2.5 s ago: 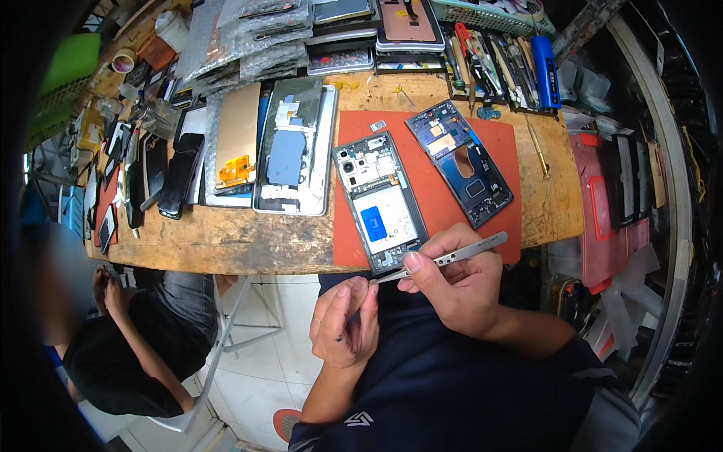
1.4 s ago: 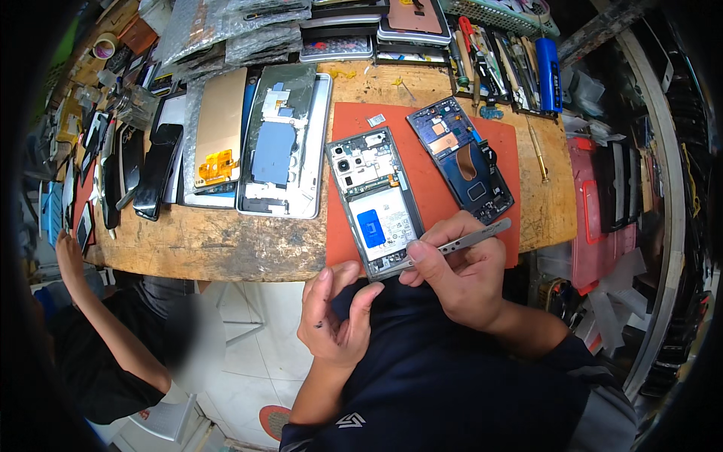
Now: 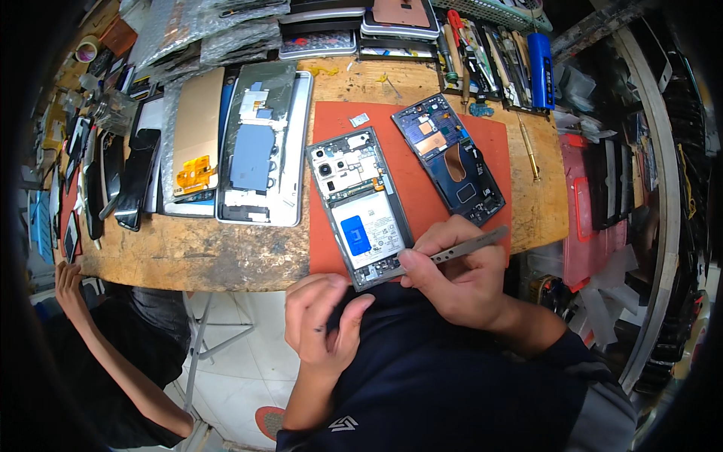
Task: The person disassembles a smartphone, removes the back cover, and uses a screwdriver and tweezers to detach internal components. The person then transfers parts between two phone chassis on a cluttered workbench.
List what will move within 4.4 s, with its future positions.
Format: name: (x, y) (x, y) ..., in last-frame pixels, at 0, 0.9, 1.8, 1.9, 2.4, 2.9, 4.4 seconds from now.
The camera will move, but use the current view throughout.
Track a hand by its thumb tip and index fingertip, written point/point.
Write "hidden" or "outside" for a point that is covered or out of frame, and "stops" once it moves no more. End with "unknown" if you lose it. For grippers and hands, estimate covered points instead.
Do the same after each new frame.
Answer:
metal tweezers: (446, 254) (442, 259) (444, 273) (443, 278) (442, 277) (430, 291) (527, 168)
left hand: (363, 294)/(336, 277) (375, 305)/(370, 296) (367, 303)/(377, 305) (367, 303)/(377, 305) (367, 302)/(377, 304) (370, 299)/(378, 296) (365, 284)/(357, 285)
right hand: (400, 262)/(413, 260) (407, 275)/(416, 265) (407, 290)/(420, 281) (405, 293)/(419, 284) (404, 291)/(418, 278) (393, 286)/(404, 282) (524, 181)/(531, 165)

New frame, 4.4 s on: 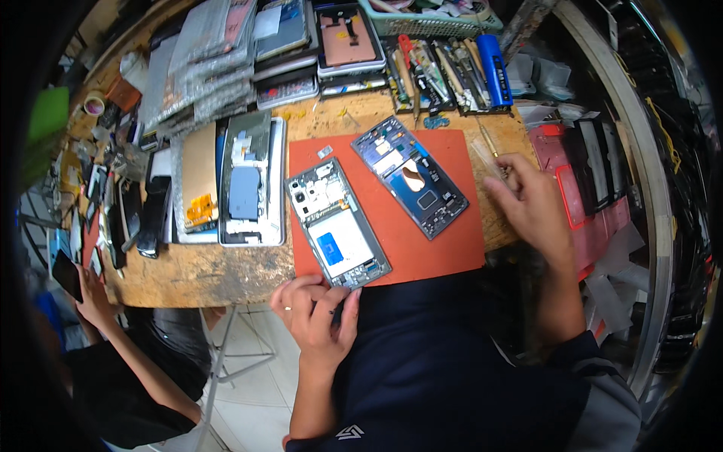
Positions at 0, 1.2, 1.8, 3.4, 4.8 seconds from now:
opened phone with white battery and cameras: (337, 224) (337, 224) (330, 251) (322, 234) (322, 234)
blue phone chassis: (410, 177) (410, 177) (410, 177) (406, 195) (410, 192)
small teal circuit board: (436, 122) (436, 122) (436, 122) (431, 250) (436, 245)
left hand: (353, 294)/(343, 294) (301, 298)/(297, 299) (331, 321)/(332, 315) (403, 262)/(404, 253) (410, 280)/(416, 259)
right hand: (492, 179)/(498, 163) (484, 192)/(492, 175) (424, 253)/(449, 195) (440, 246)/(443, 240) (448, 263)/(451, 257)

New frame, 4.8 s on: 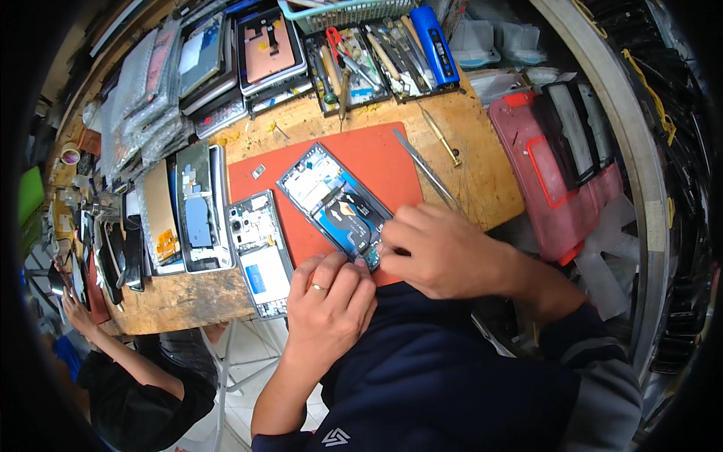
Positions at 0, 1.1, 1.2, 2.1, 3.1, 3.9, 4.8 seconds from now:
thin gold screwdriver: (441, 136) (445, 127) (440, 123) (432, 204) hidden hidden hidden
left hand: (364, 287)/(365, 267) (223, 222)/(219, 219) (225, 198)/(220, 195) (346, 277)/(341, 275) (362, 258)/(353, 230) (370, 271)/(360, 212) (238, 176)/(233, 174)
right hand: (401, 267)/(401, 262) (452, 137)/(462, 131) (444, 128)/(454, 120) (404, 214)/(409, 190) (382, 263)/(362, 246) (391, 262)/(361, 244) (397, 259)/(360, 240)

